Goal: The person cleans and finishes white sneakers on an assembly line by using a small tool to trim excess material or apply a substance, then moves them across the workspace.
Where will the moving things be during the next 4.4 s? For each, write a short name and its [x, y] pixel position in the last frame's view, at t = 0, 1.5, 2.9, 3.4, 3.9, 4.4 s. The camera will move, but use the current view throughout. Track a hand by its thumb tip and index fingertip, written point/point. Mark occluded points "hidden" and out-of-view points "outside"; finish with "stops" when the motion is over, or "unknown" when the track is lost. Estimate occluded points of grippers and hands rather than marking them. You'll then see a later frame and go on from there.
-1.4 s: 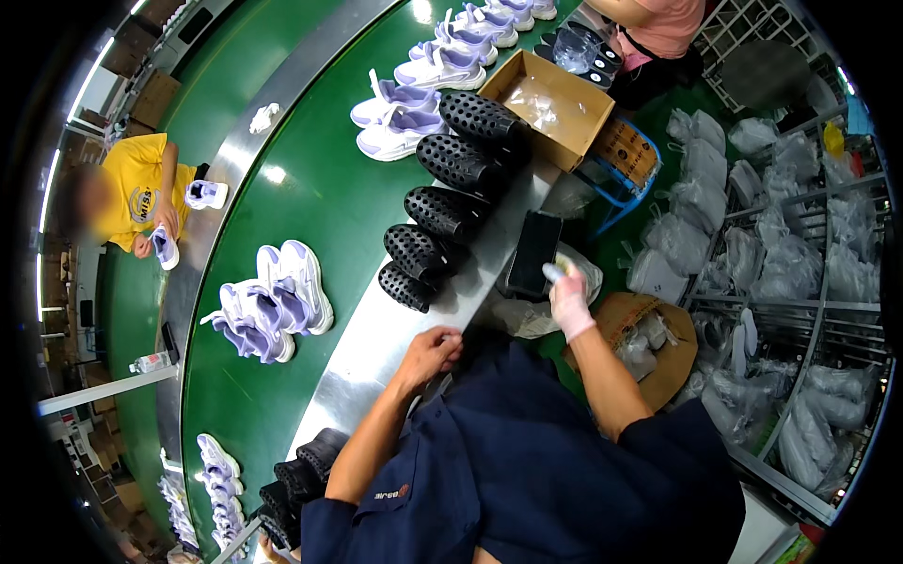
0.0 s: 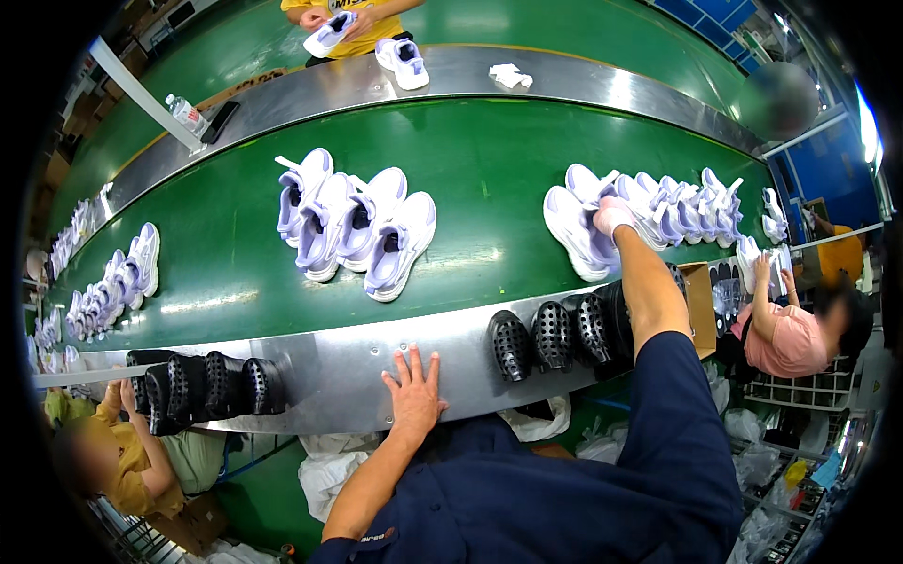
white and lavender sneaker: [576, 233] [394, 347] [399, 351] [403, 353] [429, 336] [429, 336]
white and lavender sneaker: [595, 197] [440, 356] [478, 350] [473, 347] stops
black perforated shoe insert: hidden [609, 327] [483, 355] [477, 352] hidden hidden
left hand: [444, 405]/[435, 357] [428, 364]/[422, 330] [469, 373]/[451, 325] [416, 399]/[387, 372] [272, 404]/[258, 397] [249, 414]/[216, 411]
right hand: [596, 213]/[601, 210] [596, 359]/[633, 346] [485, 370]/[503, 359] [491, 363]/[494, 360] [499, 379]/[513, 372] [438, 401]/[447, 379]

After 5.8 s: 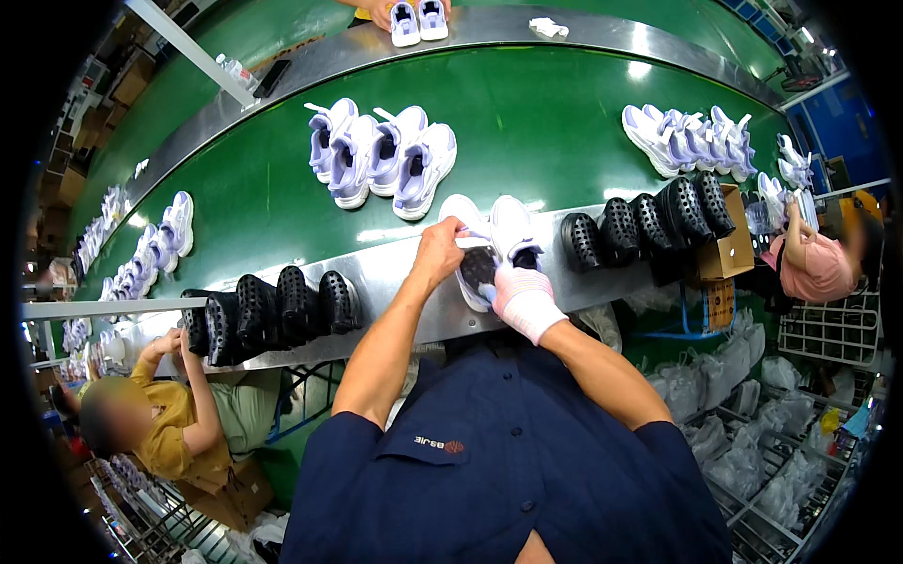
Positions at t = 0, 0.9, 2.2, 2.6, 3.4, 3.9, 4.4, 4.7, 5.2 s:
white and lavender sneaker: [470, 251] [463, 262] [453, 259] [465, 151] [454, 148] stops
white and lavender sneaker: [515, 240] [515, 240] [494, 258] [507, 165] stops
white and lavender sneaker: [649, 141] [649, 141] [649, 141] [649, 141] [643, 142] [627, 147] [561, 142] [482, 250] [480, 251]
white and lavender sneaker: [670, 138] [670, 138] [670, 138] [670, 138] [664, 131] [653, 137] [607, 127] [522, 239] [525, 240]
black perforated shoe insert: [478, 266] [474, 270] [461, 275] [470, 156] hidden hidden hidden hidden hidden
left hand: [465, 233]/[461, 228] [464, 286]/[434, 256] [504, 326]/[497, 302] [504, 205]/[496, 185] [513, 283]/[511, 255] [518, 284]/[516, 257] [514, 254]/[497, 222] [484, 279]/[461, 250] [468, 303]/[460, 305]
right hand: [489, 288]/[503, 285] [482, 281]/[496, 271] [513, 293]/[520, 281] [541, 304]/[544, 296] [671, 160]/[674, 160] [651, 159]/[655, 159] [597, 155]/[600, 158] [506, 274]/[508, 275] [667, 248]/[693, 242]

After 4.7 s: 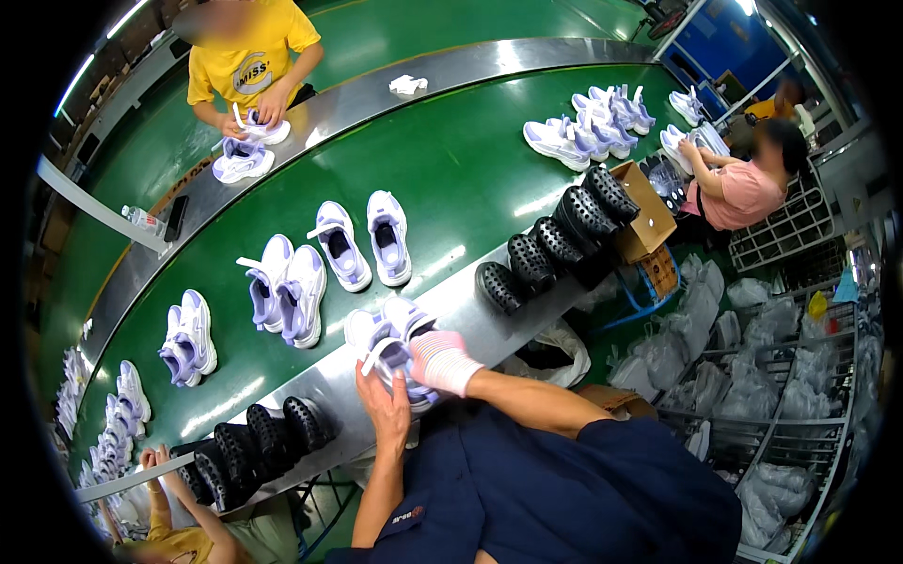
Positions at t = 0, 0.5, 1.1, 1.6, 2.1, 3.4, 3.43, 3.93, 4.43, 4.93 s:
white and lavender sneaker: [381, 355] [381, 356] [381, 356] [381, 356] [381, 356] [392, 348] [399, 344] [390, 336] stops
white and lavender sneaker: [413, 330] [416, 330] [416, 330] [413, 331] [442, 326] [449, 322] [446, 320] [455, 311] stops
black perforated shoe insert: [559, 241] [562, 243] [517, 375] [449, 357] [464, 346] [458, 328] [456, 329] hidden hidden hidden
black perforated shoe insert: hidden hidden [221, 470] [221, 470] [221, 470] [221, 470] [221, 470] [219, 477] [394, 354] [450, 381]
left hand: [399, 375]/[369, 356] [394, 402]/[389, 406] [512, 394]/[500, 347] [416, 334]/[399, 310] [435, 321]/[434, 315] [436, 380]/[398, 366] [440, 374]/[399, 360] [258, 457]/[237, 464] [421, 400]/[392, 386] [426, 353]/[424, 350]
right hand: [417, 363]/[422, 360] [569, 263]/[593, 244] [531, 383]/[521, 355] [470, 366]/[488, 357] [489, 345]/[499, 343] [470, 333]/[471, 325] [468, 332]/[471, 324] [487, 343]/[494, 336] [416, 370]/[401, 369] [459, 401]/[478, 375]

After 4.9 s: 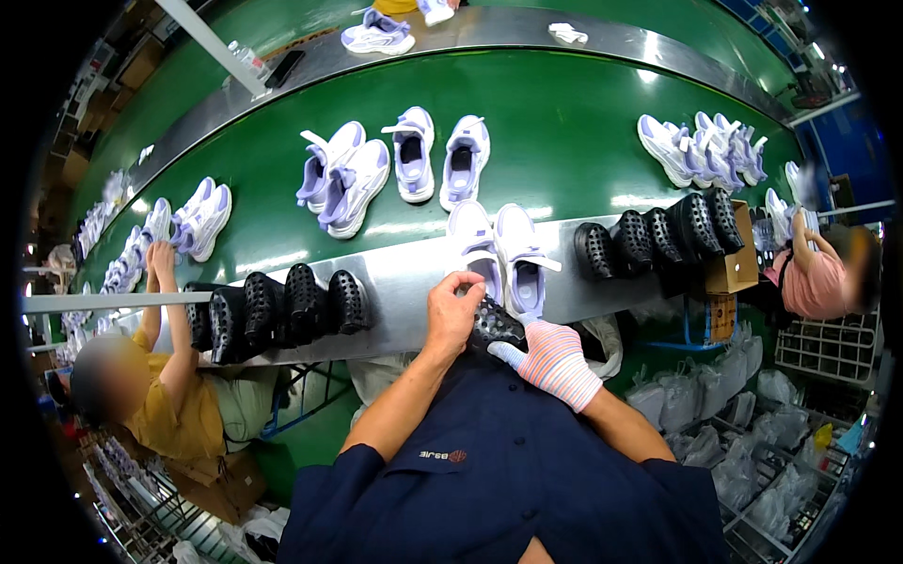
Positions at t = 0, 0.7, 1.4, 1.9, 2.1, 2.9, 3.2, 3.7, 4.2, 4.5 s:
white and lavender sneaker: [476, 251] [482, 262] [487, 258] [484, 247] [486, 237] [510, 158] [488, 158] stops
white and lavender sneaker: [521, 261] [521, 261] [537, 263] [523, 252] [528, 241] [547, 153] [528, 160] stops
white and lavender sneaker: [665, 151] [665, 151] [665, 151] [665, 151] [665, 151] [665, 151] [665, 151] [655, 149] [606, 104] [528, 259]
white and lavender sneaker: [686, 151] [686, 151] [686, 151] [686, 151] [686, 151] [686, 151] [686, 151] [673, 144] [635, 115] [558, 243]
black perforated shoe insert: [494, 326] [503, 277] hidden hidden hidden hidden hidden hidden hidden hidden
left hand: [480, 286]/[479, 283] [501, 252]/[484, 254] [478, 284]/[458, 253] [486, 264]/[467, 228] [487, 256]/[474, 228] [500, 273]/[501, 251] [528, 277]/[526, 252] [522, 283]/[520, 258] [522, 274]/[519, 251] [471, 291]/[454, 264]
right hand: [493, 350]/[523, 333] [498, 296]/[506, 292] [557, 293]/[567, 280] [536, 284]/[553, 285] [508, 280]/[524, 277] [547, 169]/[547, 170] [648, 152]/[648, 154] [671, 164]/[681, 168] [618, 133]/[619, 136] [544, 273]/[550, 272]

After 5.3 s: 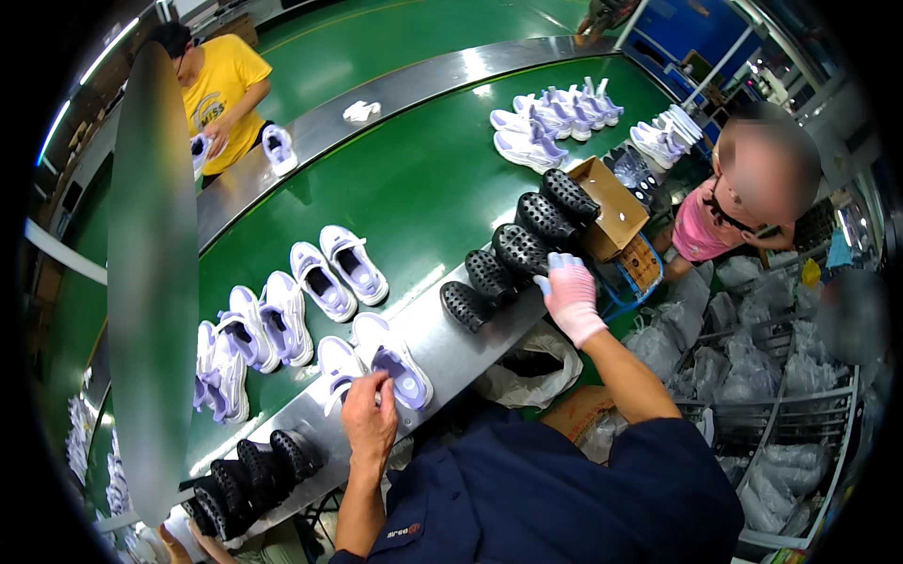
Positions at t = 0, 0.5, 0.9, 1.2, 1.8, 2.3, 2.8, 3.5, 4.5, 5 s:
white and lavender sneaker: [343, 374] [343, 374] [343, 374] [343, 374] [348, 384] [348, 354] [348, 354] [348, 354] [386, 357] [390, 359]
white and lavender sneaker: [392, 361] [382, 353] [401, 354] [416, 349] [419, 346] [420, 333] stops
black perforated shoe insert: [522, 251] [445, 410] [419, 351] [427, 354] [430, 348] hidden hidden hidden hidden hidden
black perforated shoe insert: hidden [215, 501] [215, 501] [215, 501] [215, 501] [214, 508] [340, 397] [413, 398] [418, 360] hidden
left hand: [393, 384]/[385, 375] [436, 394]/[412, 375] [412, 346]/[405, 346] [427, 362]/[392, 331] [403, 411]/[376, 404] [251, 488]/[233, 498] [375, 433]/[339, 428] [384, 371]/[379, 368] [401, 351]/[389, 344] [403, 349]/[398, 355]
right hand: [534, 285]/[548, 270] [464, 417]/[475, 408] [430, 369]/[440, 365] [443, 365]/[450, 350] [440, 355]/[451, 348] [441, 363]/[444, 352] [364, 407]/[354, 403] [431, 412]/[455, 389] [430, 362]/[449, 356] [427, 368]/[426, 365]

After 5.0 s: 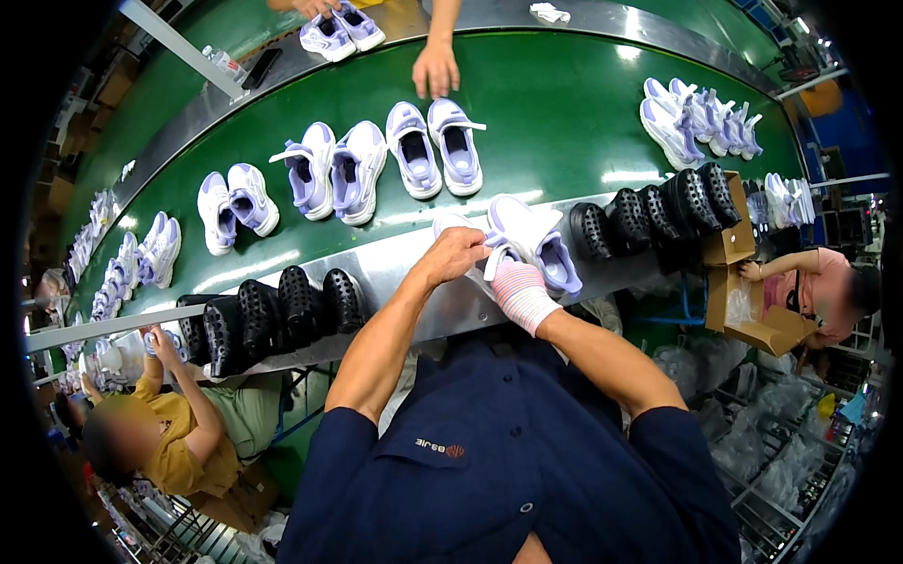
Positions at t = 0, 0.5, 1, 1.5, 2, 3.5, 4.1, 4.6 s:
left hand: [485, 253]/[475, 255] [478, 227]/[470, 234] [458, 209]/[464, 204] [451, 217]/[456, 212] [457, 210]/[464, 208] [495, 291]/[454, 262] [473, 270]/[462, 257] [470, 260]/[460, 255]
right hand: [499, 283]/[498, 279] [491, 288]/[493, 285] [489, 282]/[488, 274] [489, 291]/[491, 283] [494, 281]/[495, 277] [501, 277]/[515, 267] [482, 257]/[497, 250] [483, 252]/[501, 248]

